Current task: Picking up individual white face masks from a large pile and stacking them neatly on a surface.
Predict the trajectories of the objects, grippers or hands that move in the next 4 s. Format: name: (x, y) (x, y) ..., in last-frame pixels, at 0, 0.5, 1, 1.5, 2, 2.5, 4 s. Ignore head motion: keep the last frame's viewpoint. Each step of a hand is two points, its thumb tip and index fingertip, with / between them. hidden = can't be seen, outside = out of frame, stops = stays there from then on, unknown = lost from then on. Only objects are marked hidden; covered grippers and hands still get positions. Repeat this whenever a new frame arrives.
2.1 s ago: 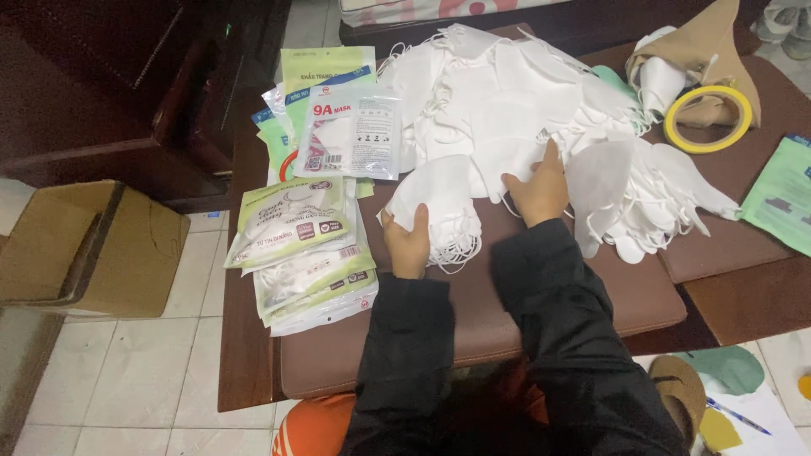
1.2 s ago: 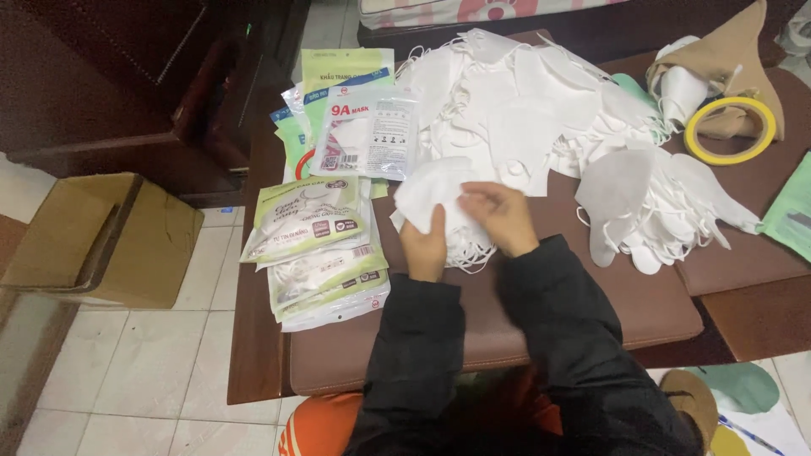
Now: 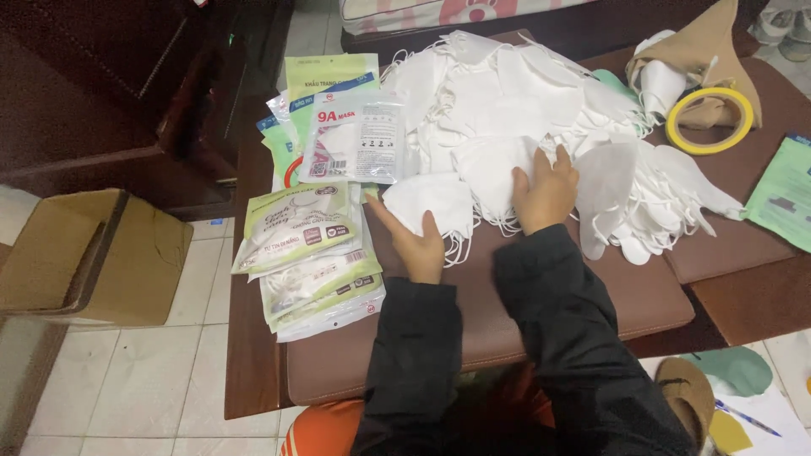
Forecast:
white face mask: (494, 171) (494, 171) (494, 176) (432, 200) hidden hidden hidden
white face mask: hidden hidden hidden hidden (499, 175) (477, 178) hidden
left hand: (428, 213)/(368, 195) (423, 219)/(423, 200) (422, 215)/(423, 199) (435, 207)/(428, 203) (426, 212)/(383, 188) (421, 200)/(425, 199) (429, 209)/(416, 196)
right hand: (516, 170)/(538, 152) (525, 166)/(553, 132) (510, 181)/(522, 166) (467, 188)/(467, 188) (511, 181)/(552, 144) (511, 163)/(519, 168) (497, 169)/(497, 167)

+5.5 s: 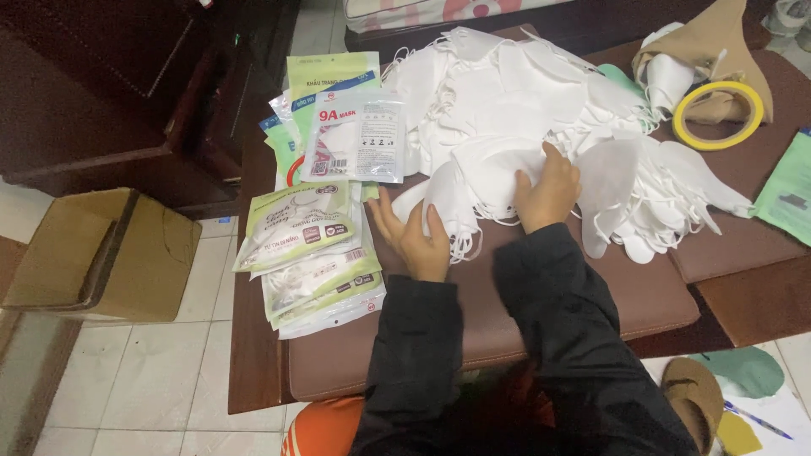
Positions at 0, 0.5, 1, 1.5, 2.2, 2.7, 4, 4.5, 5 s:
white face mask: (501, 171) (477, 181) (442, 203) hidden hidden hidden hidden hidden hidden
white face mask: hidden hidden hidden hidden hidden (486, 167) (502, 154) (445, 202) hidden
left hand: (432, 205)/(427, 201) (432, 211)/(391, 184) (429, 213)/(436, 196) (424, 210)/(427, 194) (428, 208)/(392, 185) (422, 215)/(430, 202) (422, 214)/(429, 200) (427, 208)/(405, 193) (426, 216)/(437, 211)
right hand: (520, 175)/(545, 146) (506, 163)/(511, 163) (508, 168)/(542, 141) (516, 165)/(531, 147) (497, 171)/(510, 161) (514, 163)/(525, 149) (544, 144)/(551, 144) (485, 172)/(493, 167) (500, 175)/(513, 161)

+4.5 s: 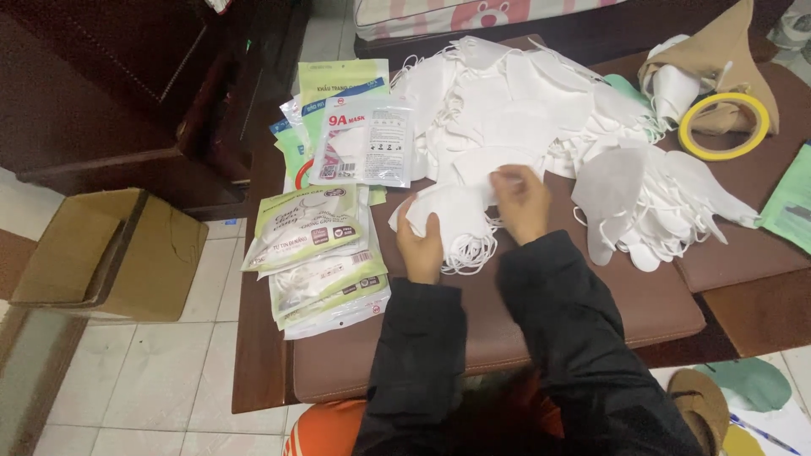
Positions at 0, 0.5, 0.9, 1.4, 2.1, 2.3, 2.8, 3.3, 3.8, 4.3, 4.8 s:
stack of white face masks: (452, 225) (447, 222) (447, 222) (448, 221) (447, 224) (451, 233) (452, 219) (450, 221) (445, 212) stops
white face mask: (497, 162) (489, 171) (506, 142) (448, 207) hidden hidden hidden hidden hidden hidden hidden
white face mask: hidden hidden hidden (485, 166) (511, 160) (467, 193) (451, 204) hidden hidden hidden hidden
white face mask: hidden hidden hidden hidden hidden hidden (507, 168) (519, 151) (440, 194) hidden hidden
left hand: (434, 212)/(413, 197) (433, 220)/(444, 215) (427, 216)/(428, 205) (432, 210)/(428, 209) (432, 216)/(400, 187) (427, 203)/(428, 199) (426, 209)/(421, 207) (425, 207)/(421, 206) (416, 203)/(411, 200) (407, 206)/(405, 202) (416, 200)/(409, 199)
right hand: (492, 178)/(500, 173) (507, 180)/(521, 166) (525, 154)/(540, 143) (496, 172)/(511, 158) (533, 152)/(542, 150) (487, 177)/(494, 172) (510, 174)/(537, 144) (554, 140)/(557, 139) (511, 163)/(513, 159) (487, 178)/(523, 132) (488, 169)/(482, 146)

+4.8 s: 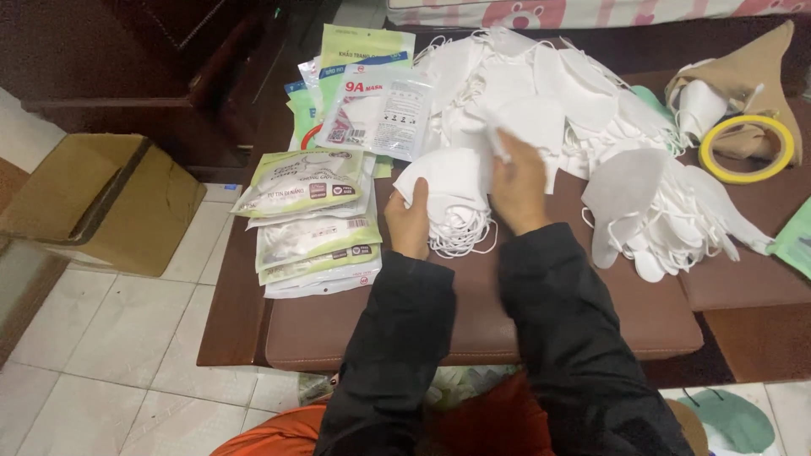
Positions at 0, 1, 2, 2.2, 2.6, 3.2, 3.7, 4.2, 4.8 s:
stack of white face masks: (447, 196) (449, 201) (457, 197) (452, 193) (449, 214) (459, 204) stops
white face mask: hidden hidden hidden (535, 145) (462, 204) (460, 192) hidden hidden hidden
white face mask: hidden hidden hidden hidden hidden (523, 158) (494, 150) (453, 192) hidden
left hand: (422, 179)/(415, 179) (427, 184)/(418, 181) (442, 180)/(432, 179) (424, 178)/(417, 174) (434, 181)/(434, 175) (438, 189)/(428, 165) (429, 194)/(440, 184) (440, 193)/(422, 167) (438, 193)/(427, 171)
right hand: (498, 156)/(495, 134) (505, 150)/(517, 134) (503, 163)/(516, 154) (558, 125)/(562, 120) (464, 187)/(469, 167) (509, 184)/(530, 151) (516, 168)/(516, 153) (499, 166)/(487, 152) (530, 134)/(543, 126)

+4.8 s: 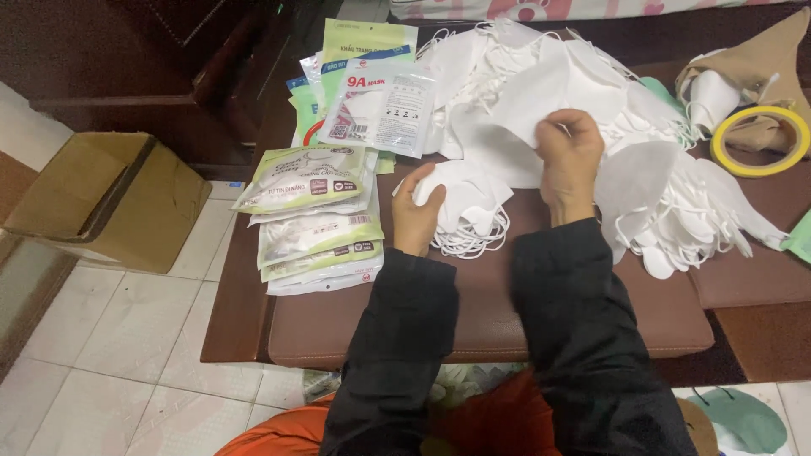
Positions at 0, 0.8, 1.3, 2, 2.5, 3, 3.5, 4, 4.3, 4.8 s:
stack of white face masks: (464, 204) (455, 201) (458, 196) (451, 194) (453, 196) (453, 196) (449, 201) (457, 197) (448, 192) (451, 201)
white face mask: (539, 101) (451, 173) (459, 177) hidden hidden hidden hidden hidden hidden hidden
small bunch of white face masks: hidden hidden (507, 141) (535, 145) (539, 154) stops
white face mask: hidden hidden hidden hidden hidden (519, 157) (458, 160) (455, 174) hidden hidden
white face mask: hidden hidden hidden hidden hidden hidden hidden (526, 159) (553, 119) (470, 153)
left hand: (442, 188)/(431, 166) (423, 174)/(388, 147) (427, 178)/(388, 145) (425, 189)/(434, 174) (432, 181)/(424, 180) (433, 183)/(425, 182) (435, 169)/(426, 167) (443, 191)/(402, 155) (434, 186)/(407, 162) (426, 174)/(426, 166)
right hand: (538, 128)/(551, 120) (482, 177)/(492, 149) (479, 164)/(522, 116) (569, 126)/(572, 114) (528, 146)/(545, 127) (547, 151)/(555, 149) (476, 161)/(490, 151) (541, 162)/(567, 137) (586, 130)/(590, 137) (510, 149)/(513, 150)

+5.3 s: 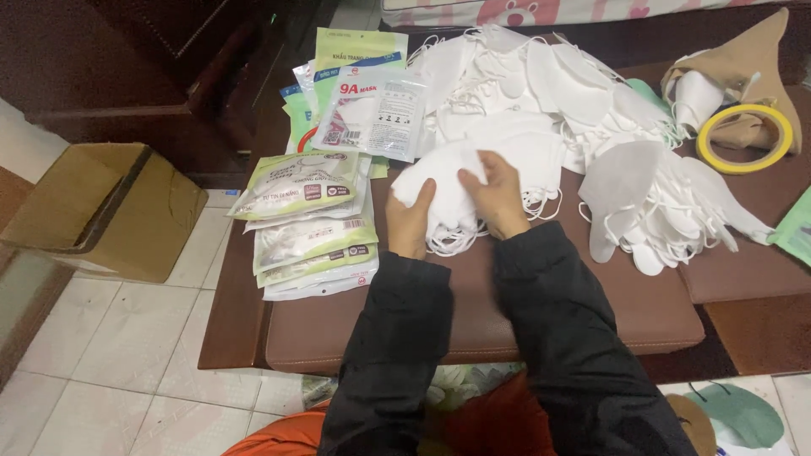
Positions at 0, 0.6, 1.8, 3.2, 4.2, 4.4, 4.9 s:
stack of white face masks: (441, 199) (436, 187) (421, 183) (434, 199) (433, 194) (424, 184) (418, 182)
white face mask: hidden hidden hidden (454, 158) (434, 171) (418, 165) (410, 164)
left hand: (437, 178)/(407, 172) (426, 188)/(421, 168) (401, 185)/(383, 160) (413, 171)/(411, 174) (420, 180)/(405, 174) (408, 178)/(362, 159) (398, 183)/(397, 169)
right hand: (460, 171)/(469, 154) (524, 168)/(556, 142) (462, 204)/(473, 176) (497, 151)/(505, 152) (470, 170)/(474, 174) (471, 188)/(490, 179) (462, 199)/(479, 170)

